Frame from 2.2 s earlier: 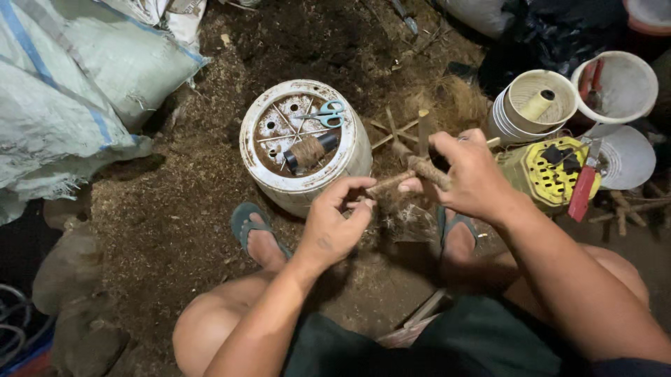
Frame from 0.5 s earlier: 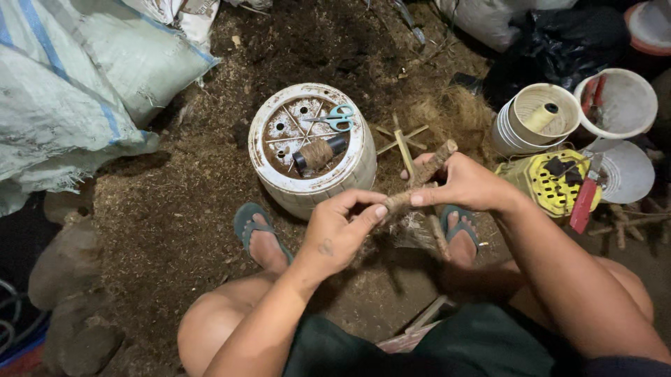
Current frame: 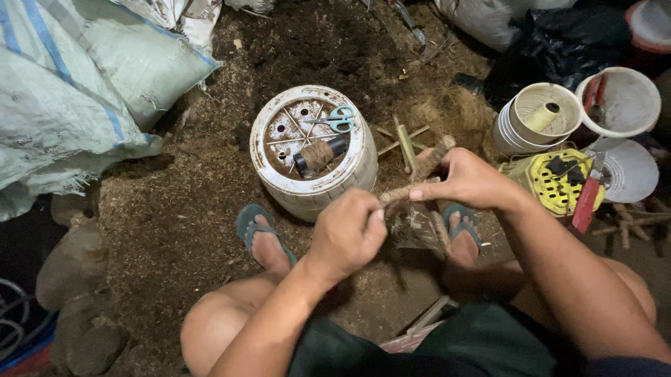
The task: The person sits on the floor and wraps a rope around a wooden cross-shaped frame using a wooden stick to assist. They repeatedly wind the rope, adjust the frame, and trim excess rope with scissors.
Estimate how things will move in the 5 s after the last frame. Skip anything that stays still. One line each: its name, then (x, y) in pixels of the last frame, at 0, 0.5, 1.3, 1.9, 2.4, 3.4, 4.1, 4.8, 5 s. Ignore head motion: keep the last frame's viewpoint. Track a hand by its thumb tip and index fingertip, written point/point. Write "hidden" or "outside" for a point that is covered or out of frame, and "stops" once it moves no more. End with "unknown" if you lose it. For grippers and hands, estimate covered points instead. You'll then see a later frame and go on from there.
twine-wrapped wooden cross frame: (421, 186) (419, 177) (414, 179) (430, 170) (444, 160) (310, 221) (373, 211) (328, 218) (311, 208)
length of brown twine: (380, 203) (364, 184) (365, 185) (346, 180) (328, 160) (361, 189) (383, 185) (303, 164) (288, 161)
left hand: (381, 213)/(375, 207) (370, 200)/(367, 199) (366, 194)/(360, 202) (315, 180)/(314, 169) (275, 162)/(270, 152) (355, 195)/(354, 168) (375, 198)/(376, 203) (294, 162)/(301, 150) (291, 166)/(301, 142)
right hand: (411, 197)/(410, 180) (398, 186)/(420, 165) (393, 191)/(416, 174) (422, 177)/(421, 165) (432, 166)/(440, 159) (393, 181)/(378, 163) (395, 172)/(396, 175) (336, 128)/(330, 105) (332, 129)/(333, 107)

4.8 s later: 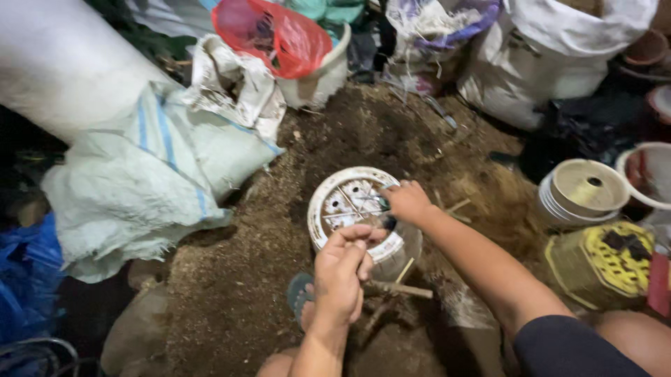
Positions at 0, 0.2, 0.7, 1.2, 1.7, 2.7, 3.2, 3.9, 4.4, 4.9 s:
twine-wrapped wooden cross frame: (390, 289) (377, 279) (372, 301) (399, 298) (405, 308) (401, 274) (413, 265) (429, 246) (454, 257) (467, 235)
light blue scissors: (380, 199) (374, 198) (422, 232) (449, 277) (471, 260) (385, 205) stops
length of brown twine: (367, 241) (357, 238) (369, 231) (404, 236) (419, 243) (388, 250) (369, 265) (411, 256) (436, 265) (440, 260)
left hand: (359, 239)/(366, 229) (360, 243)/(367, 223) (361, 255)/(371, 216) (385, 265)/(402, 228) (404, 273)/(427, 236) (387, 237)/(392, 207) (299, 224)/(297, 204) (408, 253)/(412, 259) (429, 260)/(432, 266) (433, 272)/(422, 280)
right hand: (385, 208)/(379, 189) (381, 209)/(381, 190) (428, 238)/(414, 228) (453, 292)/(428, 262) (468, 276)/(447, 247) (444, 256)/(436, 232) (423, 277)/(415, 270) (460, 243)/(468, 222) (450, 249)/(439, 253) (473, 218)/(462, 235)

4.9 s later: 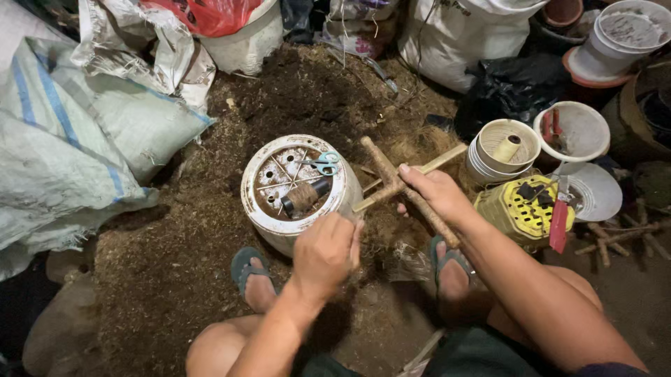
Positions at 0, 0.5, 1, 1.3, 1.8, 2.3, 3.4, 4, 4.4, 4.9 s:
twine-wrapped wooden cross frame: (398, 186) (408, 177) (408, 178) (414, 181) (487, 130) (486, 137) (398, 188) (397, 185) (403, 192) (403, 190)
length of brown twine: (369, 212) (375, 217) (389, 232) (349, 197) (363, 181) (369, 189) (382, 220) (383, 214) (367, 214) (389, 226)
left hand: (363, 224)/(352, 233) (358, 245)/(363, 244) (381, 270)/(380, 266) (303, 201)/(304, 202) (275, 222)/(271, 215) (268, 235)/(266, 225) (383, 239)/(381, 237) (382, 236)/(382, 237) (335, 220)/(339, 226) (386, 256)/(385, 256)
right hand: (404, 169)/(394, 187) (413, 162)/(402, 176) (411, 164)/(402, 177) (417, 164)/(409, 178) (495, 113)/(479, 136) (495, 120)/(482, 137) (401, 175)/(395, 182) (401, 171)/(399, 177) (410, 178)/(402, 181) (410, 180)/(405, 179)

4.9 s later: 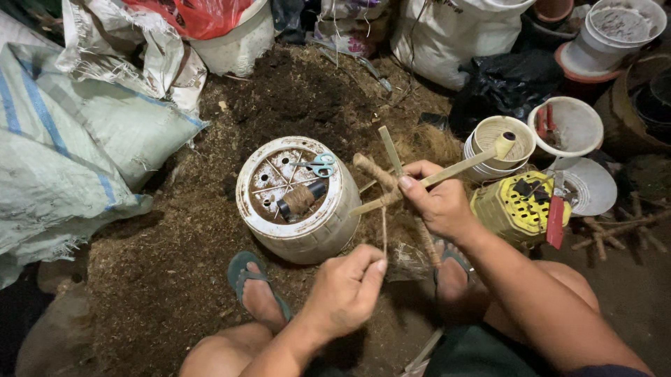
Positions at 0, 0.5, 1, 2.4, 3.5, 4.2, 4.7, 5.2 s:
twine-wrapped wooden cross frame: (398, 192) (414, 178) (395, 179) (370, 219) (374, 220) (371, 224) (377, 230) (374, 229)
length of brown twine: (385, 230) (376, 214) (361, 202) (357, 228) (360, 230) (359, 231) stops
left hand: (383, 261)/(382, 262) (362, 237)/(363, 237) (337, 224)/(341, 220) (354, 235)/(357, 236) (352, 238)/(353, 235) (359, 237)/(352, 238) (351, 231)/(355, 237) (347, 231)/(347, 239)
right hand: (405, 181)/(400, 181) (424, 159)/(410, 172) (400, 168)/(396, 177) (375, 206)/(357, 189) (373, 203)/(362, 207) (371, 207)/(361, 212) (372, 204)/(374, 236) (379, 206)/(382, 239)

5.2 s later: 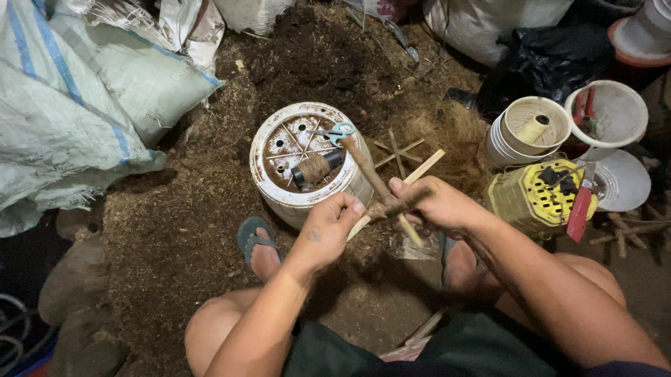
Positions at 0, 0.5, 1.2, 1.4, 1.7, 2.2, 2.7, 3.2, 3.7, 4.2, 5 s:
twine-wrapped wooden cross frame: (390, 207) (389, 218) (399, 229) (404, 230) (427, 188) (420, 186) (436, 132) (315, 178) (303, 165) (236, 143) (342, 158)
length of brown twine: (372, 212) (375, 219) (379, 239) (380, 244) (350, 220) (353, 211) (335, 208) (322, 207) (336, 204) outside (631, 157)
left hand: (362, 207)/(361, 215) (362, 217)/(362, 218) (370, 243)/(371, 242) (375, 241)/(376, 242) (350, 232)/(354, 231) (343, 208)/(347, 208) (351, 219)/(357, 223) (303, 201)/(318, 196) (305, 168)/(327, 158) (248, 152)/(263, 138) (356, 184)/(356, 180)
right hand: (397, 184)/(397, 218) (397, 202)/(375, 201) (389, 248)/(386, 230) (395, 251)/(392, 236) (412, 201)/(414, 191) (430, 198)/(406, 175) (426, 139)/(414, 155) (330, 182)/(310, 165) (352, 227)/(347, 218) outside (641, 158)/(639, 161)

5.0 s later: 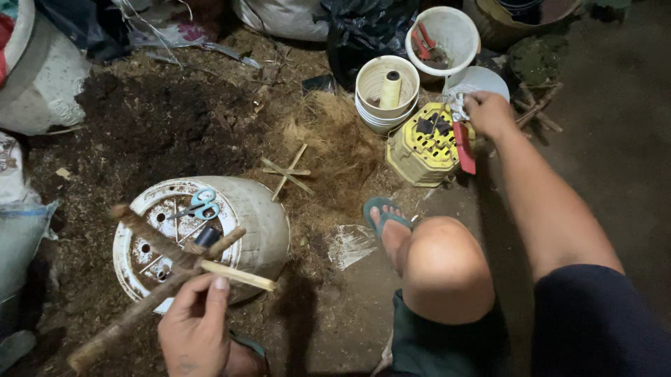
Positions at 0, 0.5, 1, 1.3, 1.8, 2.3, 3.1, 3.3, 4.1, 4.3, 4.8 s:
twine-wrapped wooden cross frame: (191, 266) (212, 266) (223, 268) (223, 252) (223, 272) (211, 286) (206, 323) (209, 328) (203, 319) (206, 329) (218, 315)
left hand: (221, 283)/(222, 275) (246, 280)/(247, 272) (232, 312)/(241, 301) (203, 320)/(203, 303) (198, 311)/(206, 298) (200, 307)/(211, 298) (171, 345)/(180, 326) (181, 337)/(194, 324) (181, 321)/(193, 314) (189, 314)/(202, 310) (182, 311)/(198, 304)
right hand: (468, 99)/(469, 101) (395, 173)/(383, 154) (241, 263)/(234, 249) (241, 242)/(222, 239) (246, 256)/(232, 247) (246, 279)/(230, 271) (243, 322)/(215, 328) (247, 339)/(218, 347) (229, 336)/(207, 338) (236, 353)/(206, 356) (227, 334)/(216, 322)

